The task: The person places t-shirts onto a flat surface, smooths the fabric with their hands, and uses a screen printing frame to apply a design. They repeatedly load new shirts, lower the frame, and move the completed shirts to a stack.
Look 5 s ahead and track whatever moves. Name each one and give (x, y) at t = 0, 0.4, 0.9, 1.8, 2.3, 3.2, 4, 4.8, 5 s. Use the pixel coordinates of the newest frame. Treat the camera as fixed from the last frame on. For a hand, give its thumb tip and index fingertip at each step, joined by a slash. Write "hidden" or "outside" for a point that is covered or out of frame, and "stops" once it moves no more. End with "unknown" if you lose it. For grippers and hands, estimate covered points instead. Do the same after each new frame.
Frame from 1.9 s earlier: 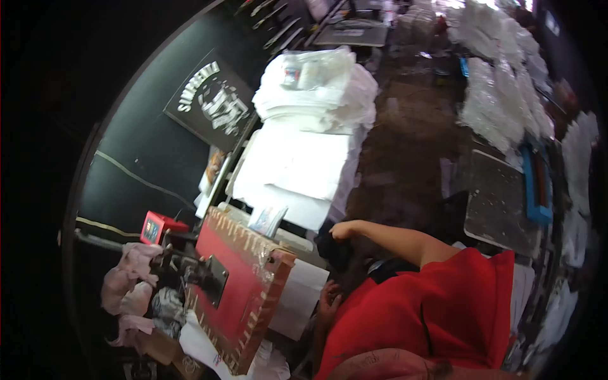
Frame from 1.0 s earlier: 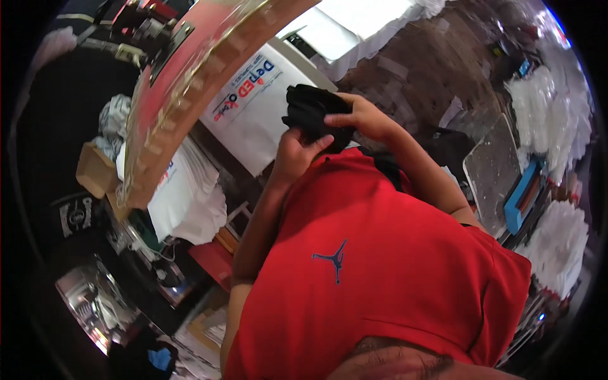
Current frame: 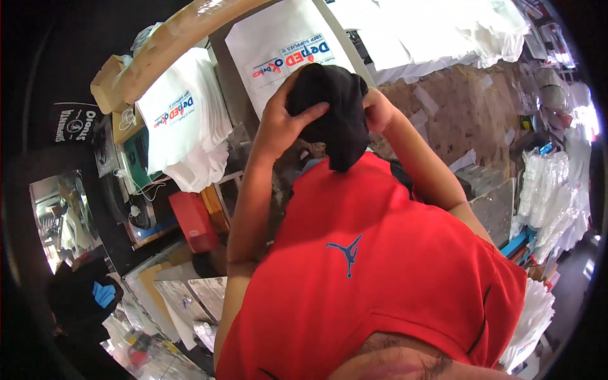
black cloth: (333, 106) (313, 91) (317, 106) (330, 103) (313, 89) (336, 96) (315, 47) (244, 60) (256, 68)
left hand: (326, 101)/(311, 72) (276, 71)/(289, 66) (299, 96)/(307, 74) (314, 95)/(316, 76) (313, 80)/(307, 75) (341, 119)/(332, 80) (326, 126)/(315, 104) (314, 137)/(304, 113) (316, 136)/(307, 112)
right hand: (353, 103)/(328, 86) (358, 68)/(333, 59) (348, 69)/(335, 73) (351, 77)/(332, 67) (326, 100)/(324, 63) (337, 90)/(331, 82) (303, 41)/(302, 40) (240, 60)/(239, 57) (251, 72)/(252, 70)

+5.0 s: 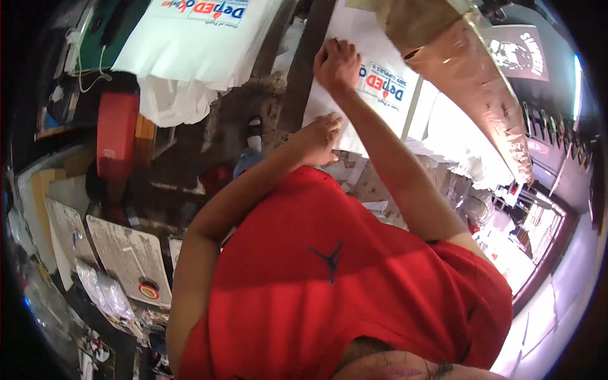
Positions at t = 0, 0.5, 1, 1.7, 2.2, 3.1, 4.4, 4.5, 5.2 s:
black cloth: (333, 47) (360, 68) hidden hidden (315, 59) (330, 55) (421, 146) (424, 131) (422, 116)
white tote bag with printed logo: (369, 84) (369, 84) (369, 84) (355, 117) (367, 96) (372, 87) (373, 93) (376, 95) (360, 90)
left hand: (333, 155)/(339, 127) (337, 155)/(341, 125) (339, 134)/(326, 98) (311, 100)/(302, 79) (315, 83)/(317, 77) (312, 81)/(311, 63) (298, 122)/(281, 120) (302, 120)/(286, 118) (304, 117)/(293, 112)
right hand: (325, 46)/(328, 45) (356, 67)/(357, 69) (362, 67)/(371, 60) (348, 57)/(351, 49) (308, 53)/(309, 33) (320, 68)/(324, 48) (420, 139)/(431, 136) (418, 126)/(432, 122) (355, 143)/(353, 142)

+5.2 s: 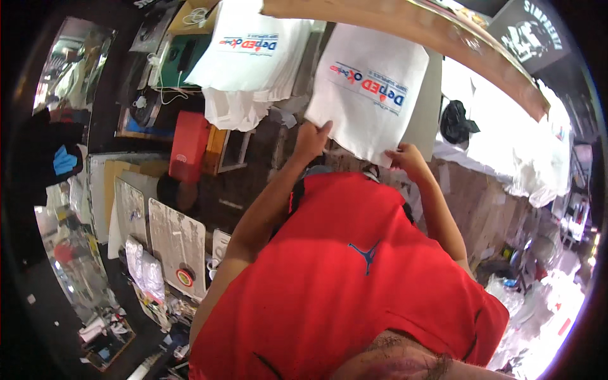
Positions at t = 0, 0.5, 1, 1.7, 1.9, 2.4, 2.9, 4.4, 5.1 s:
white tote bag with printed logo: (369, 87) (257, 35) (261, 41) (253, 46) (258, 50) (255, 44) stops
plain white tote bag: hidden hidden hidden (503, 143) (503, 143) (505, 139) (499, 206) (383, 108) (383, 99)
left hand: (332, 119)/(326, 118) (207, 66)/(206, 68) (213, 65)/(188, 70) (225, 72)/(216, 68) (259, 87)/(247, 79) (404, 163)/(402, 162) (466, 177)/(457, 199) (338, 106)/(327, 107) (336, 103)/(324, 104)
right hand: (386, 149)/(387, 151) (276, 69)/(281, 66) (273, 72)/(282, 77) (460, 164)/(460, 165) (471, 163)/(479, 164) (485, 159)/(483, 159) (464, 236)/(465, 232) (419, 136)/(424, 137) (416, 137)/(423, 141)

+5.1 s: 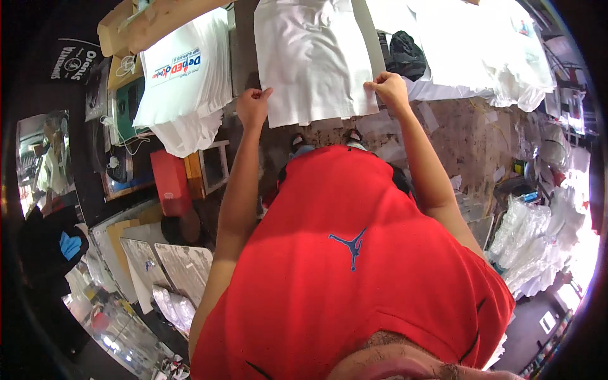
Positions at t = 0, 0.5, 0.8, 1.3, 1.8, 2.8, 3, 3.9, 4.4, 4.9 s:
plain white tote bag: (313, 62) (316, 55) (316, 61) (321, 94) (318, 94) (333, 110) stops
red heat press upper platen with handle: (176, 14) (176, 14) (176, 14) (176, 14) (176, 14) (287, 43) (332, 64) (329, 52) (328, 48) (325, 48)
left hand: (272, 87)/(263, 93) (320, 89)/(308, 58) (325, 69)/(307, 22) (317, 60)/(300, 20) (302, 45)/(276, 17) unknown
right hand: (367, 84)/(376, 85) (369, 84)/(378, 86) (367, 82)/(374, 78) (315, 35)/(318, 24) (312, 32)/(317, 19) (393, 169)/(371, 138) (489, 56)/(477, 47) (386, 29)/(390, 29) (378, 27)/(388, 28) (392, 27)/(393, 29)

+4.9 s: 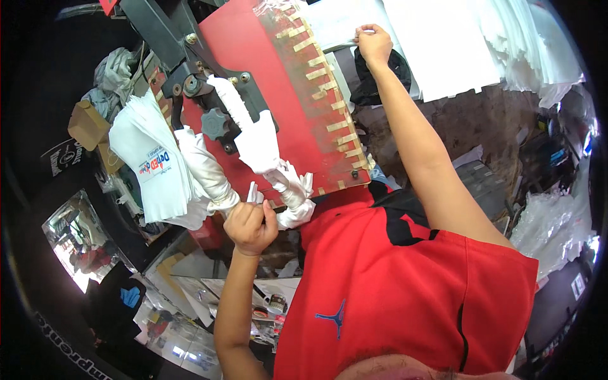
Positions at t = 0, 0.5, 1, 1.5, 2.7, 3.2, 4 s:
logo transfer sheet: (337, 24) (350, 17) (425, 195) (372, 280) (281, 165) (260, 122) (258, 120)
red heat press upper platen with handle: (275, 104) (274, 101) (270, 125) (232, 125) stops
left hand: (262, 199)/(262, 213) (265, 195)/(263, 212) (303, 254)/(292, 246) (364, 261)/(374, 237) (254, 186)/(245, 180) (233, 141)/(220, 141) (295, 157)/(263, 137)
right hand: (356, 27)/(359, 27) (389, 28)/(390, 28) (433, 206)/(435, 199) (405, 298)/(427, 284) (321, 149)/(325, 129) (304, 105)/(301, 96) (311, 101)/(309, 91)

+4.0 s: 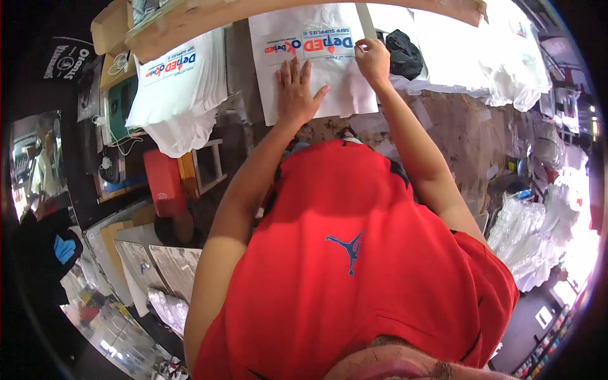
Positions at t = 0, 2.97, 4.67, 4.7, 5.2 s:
black cloth: (404, 55) hidden (402, 50) (402, 51) (414, 78)
red heat press upper platen with handle: (257, 8) hidden (354, 35) stops
left hand: (327, 86)/(308, 59) (380, 184)/(392, 135) (375, 95)/(385, 87) (401, 122)/(418, 116) (501, 297)/(516, 272)

